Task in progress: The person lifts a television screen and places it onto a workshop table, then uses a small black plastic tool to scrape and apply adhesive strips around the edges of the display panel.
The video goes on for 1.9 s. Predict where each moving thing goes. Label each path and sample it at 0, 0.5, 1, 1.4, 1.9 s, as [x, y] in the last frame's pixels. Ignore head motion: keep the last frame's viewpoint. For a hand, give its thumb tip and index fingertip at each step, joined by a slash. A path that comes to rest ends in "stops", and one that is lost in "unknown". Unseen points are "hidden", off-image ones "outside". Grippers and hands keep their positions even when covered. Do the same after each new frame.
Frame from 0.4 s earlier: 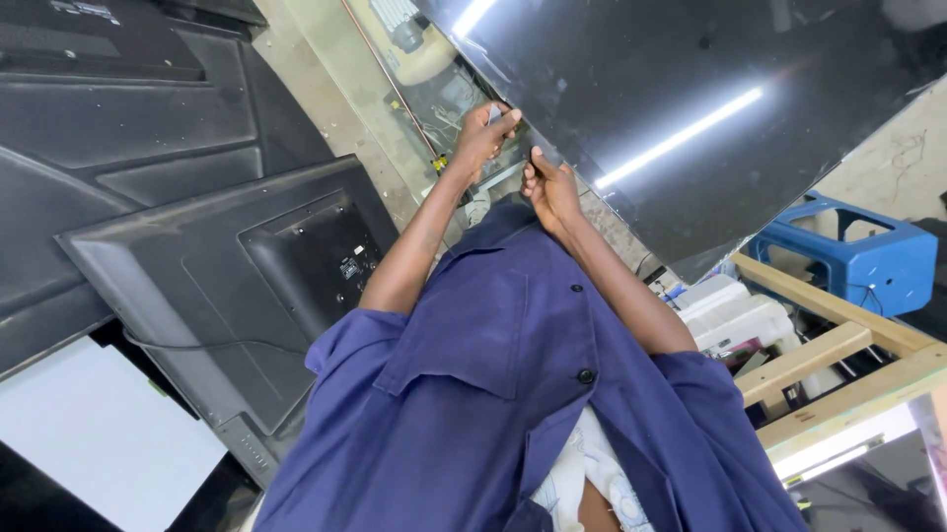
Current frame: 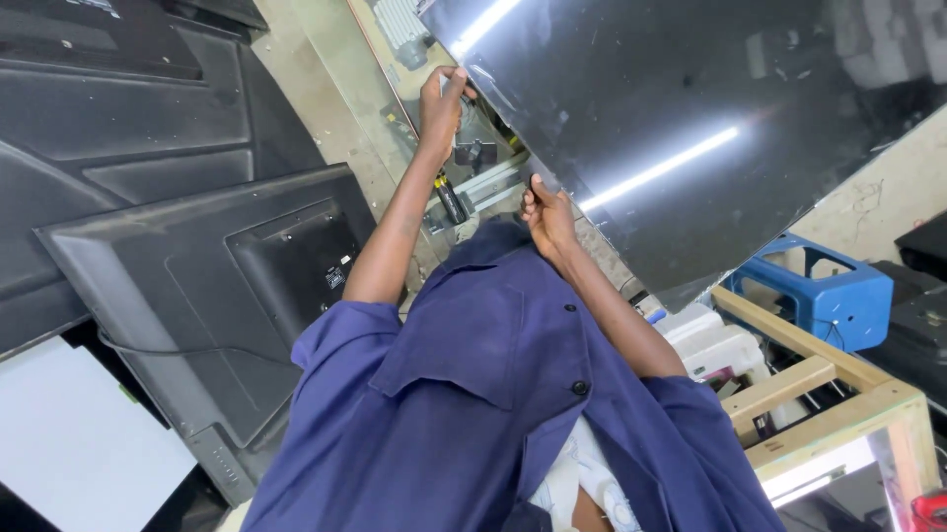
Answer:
small plastic scraper tool: [445, 81] [444, 76] [418, 57] [414, 53] [431, 97]
left hand: [461, 66]/[464, 81] [464, 66]/[459, 84] [437, 42]/[442, 54] [432, 45]/[435, 51] [424, 77]/[431, 79]
right hand: [532, 175]/[539, 192] [479, 119]/[481, 135] [472, 110]/[466, 120] [445, 78]/[438, 96] [579, 78]/[555, 65]

